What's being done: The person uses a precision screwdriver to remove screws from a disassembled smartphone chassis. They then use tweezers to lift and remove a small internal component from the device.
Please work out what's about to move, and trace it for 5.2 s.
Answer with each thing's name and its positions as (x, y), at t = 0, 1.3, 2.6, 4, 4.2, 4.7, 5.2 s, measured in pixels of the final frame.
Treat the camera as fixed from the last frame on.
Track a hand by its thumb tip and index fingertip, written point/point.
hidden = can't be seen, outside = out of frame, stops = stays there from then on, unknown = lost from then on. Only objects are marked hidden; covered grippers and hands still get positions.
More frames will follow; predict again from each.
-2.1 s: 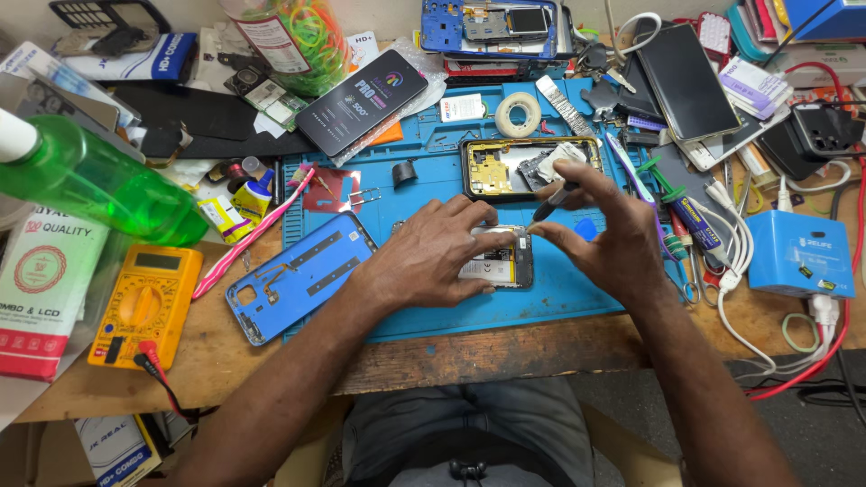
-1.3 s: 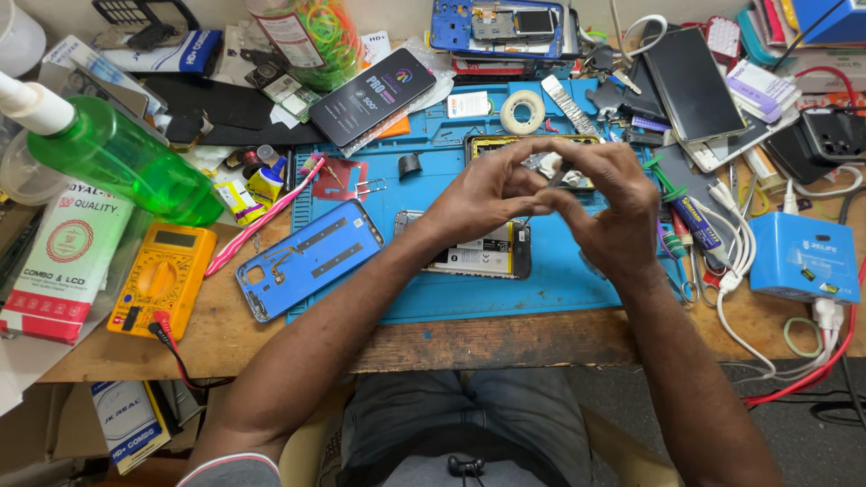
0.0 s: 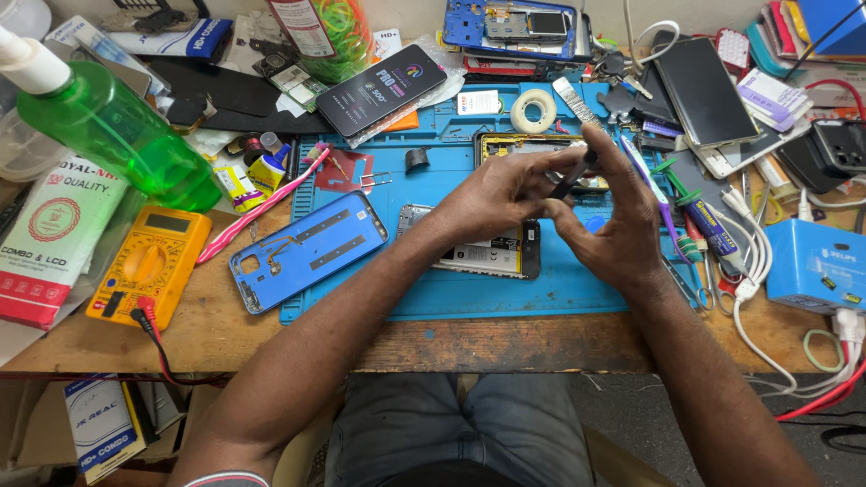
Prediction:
black and silver precision screwdriver: (570, 179) (594, 157) (570, 182) (553, 171) (551, 168) (561, 175) (574, 173)
left hand: (568, 210)/(593, 148) (337, 224)/(336, 205) (547, 207)/(569, 159) (559, 208)/(567, 144) (547, 207)/(545, 151) (563, 213)/(569, 151) (553, 212)/(559, 162)
right hand: (554, 207)/(595, 134) (570, 169)/(580, 146) (556, 183)/(590, 147) (540, 190)/(554, 134) (540, 194)/(560, 130) (547, 197)/(564, 127) (556, 204)/(588, 136)

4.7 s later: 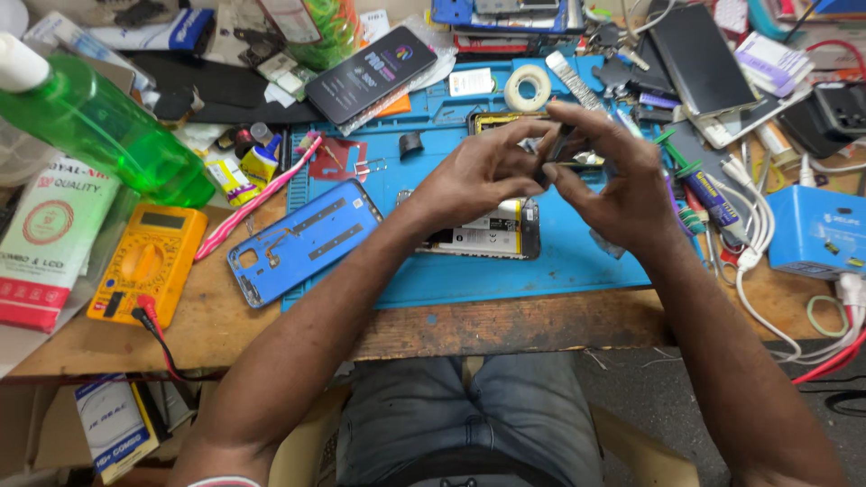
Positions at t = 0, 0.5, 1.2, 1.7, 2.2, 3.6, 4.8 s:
black and silver precision screwdriver: (553, 153) (567, 150) (595, 160) (600, 155) (586, 167) (551, 176) (561, 170)
left hand: (558, 192)/(560, 128) (548, 192)/(551, 141) (524, 191)/(530, 188) (522, 191)/(523, 188) (521, 191)/(520, 183) (532, 198)/(553, 140) (565, 213)/(574, 138)
right hand: (540, 177)/(554, 102) (550, 183)/(579, 111) (580, 171)/(633, 108) (581, 166)/(640, 108) (570, 178)/(618, 116) (541, 197)/(568, 132) (540, 201)/(582, 127)

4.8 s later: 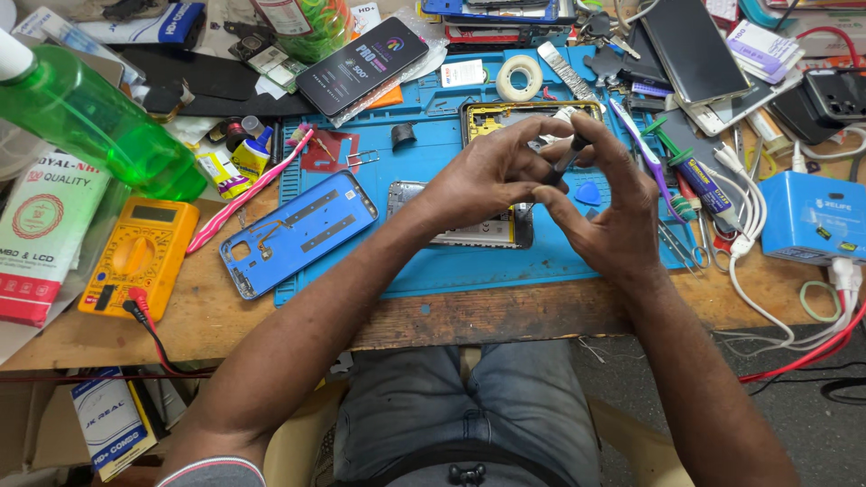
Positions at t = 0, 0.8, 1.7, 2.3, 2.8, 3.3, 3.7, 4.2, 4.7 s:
black and silver precision screwdriver: (562, 162) (584, 155) (563, 153) (575, 166) (574, 167) (566, 167) (575, 173) (572, 179) (582, 164)
left hand: (566, 204)/(574, 132) (519, 197)/(527, 189) (345, 197)/(343, 170) (552, 201)/(560, 158) (554, 202)/(563, 167) (555, 210)/(557, 157) (563, 211)/(560, 148) (568, 215)/(582, 156) (571, 193)/(585, 143)
right hand: (541, 193)/(582, 119) (564, 180)/(631, 105) (550, 160)/(558, 145) (557, 181)/(600, 143) (553, 181)/(595, 143) (550, 188)/(577, 140) (541, 186)/(570, 125) (558, 207)/(544, 171) (567, 182)/(571, 117)

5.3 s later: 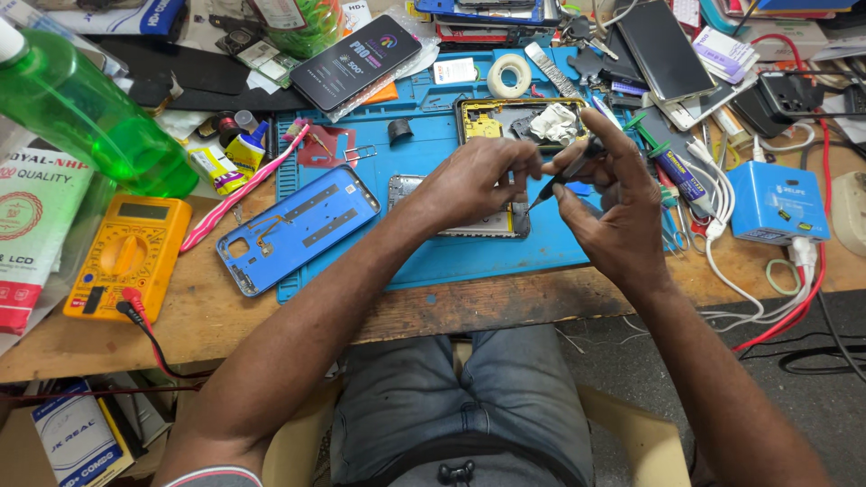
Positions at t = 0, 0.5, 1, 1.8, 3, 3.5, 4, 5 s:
black and silver precision screwdriver: (564, 173) (565, 174) (598, 164) (576, 194) (559, 183) (572, 183) (565, 186) (606, 184)
left hand: (531, 194)/(540, 177) (514, 196)/(521, 197) (509, 202)/(518, 203) (512, 224)/(523, 188) (555, 209)/(574, 140) (555, 220)/(572, 151) (555, 229)/(563, 164) (523, 230)/(522, 219)
right hand: (552, 192)/(587, 111) (544, 198)/(587, 120) (569, 185)/(647, 110) (554, 213)/(604, 148) (552, 200)/(559, 144) (548, 203)/(578, 140) (546, 213)/(577, 145) (579, 201)/(664, 131)

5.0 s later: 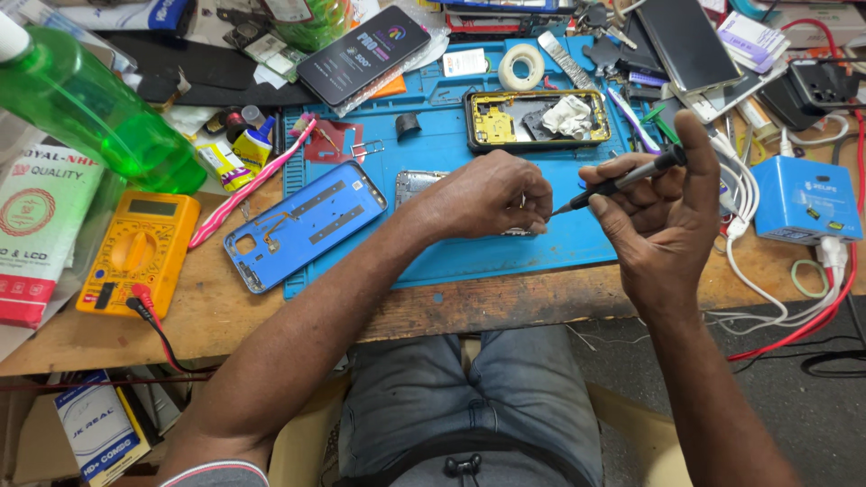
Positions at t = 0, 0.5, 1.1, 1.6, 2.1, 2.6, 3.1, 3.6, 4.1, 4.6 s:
black and silver precision screwdriver: (624, 181) (663, 192) (654, 199) (560, 217) (562, 217) (547, 210) (552, 204) (552, 194) (558, 194) (557, 184)
left hand: (537, 229)/(535, 218) (535, 209)/(529, 208) (403, 151)/(382, 145) (488, 236)/(506, 210) (528, 239)/(532, 218) (528, 225)/(548, 184) (547, 236)/(552, 170) (543, 232)/(547, 173) (546, 231)/(550, 173) (547, 234)/(555, 179)
right hand: (595, 199)/(686, 125) (637, 198)/(755, 162) (621, 205)/(647, 180) (544, 226)/(597, 184) (540, 229)/(585, 187) (520, 220)/(550, 175) (527, 216)/(545, 168) (547, 208)/(557, 155) (542, 208)/(558, 154) (535, 207)/(564, 148)

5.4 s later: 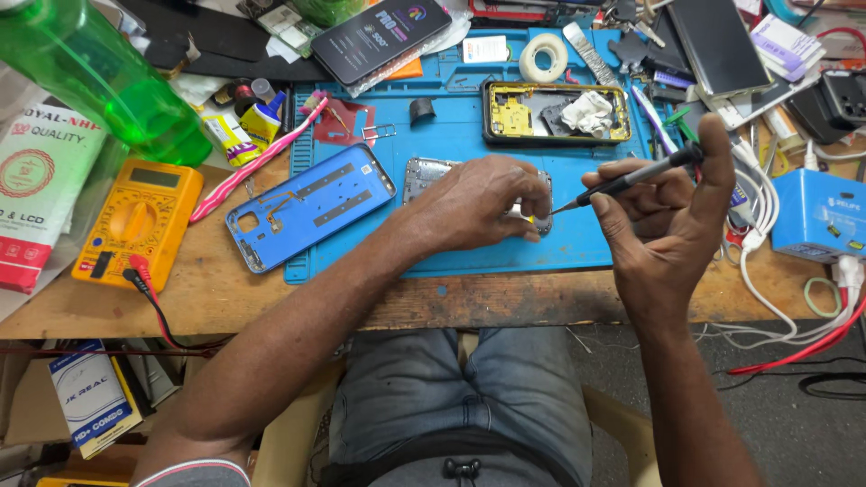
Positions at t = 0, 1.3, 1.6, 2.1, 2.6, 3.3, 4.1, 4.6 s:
black and silver precision screwdriver: (631, 180) (606, 192) (610, 197) (641, 187) (603, 221) (615, 235) stops
long metal tweezers: (714, 248) (714, 248) (714, 248) (714, 248) (714, 248) (756, 203) (811, 143) (643, 91)
left hand: (533, 234)/(535, 222) (525, 224)/(544, 195) (521, 233)/(549, 200) (484, 192)/(478, 189) (402, 246)/(409, 189) (484, 252)/(503, 180) (512, 278)/(534, 191) (509, 275)/(529, 189)
right hand: (595, 200)/(702, 136) (579, 208)/(659, 161) (582, 210)/(662, 164) (608, 194)/(722, 155) (582, 223)/(587, 193) (626, 181)/(620, 136) (699, 190)/(715, 159) (589, 152)/(608, 118)

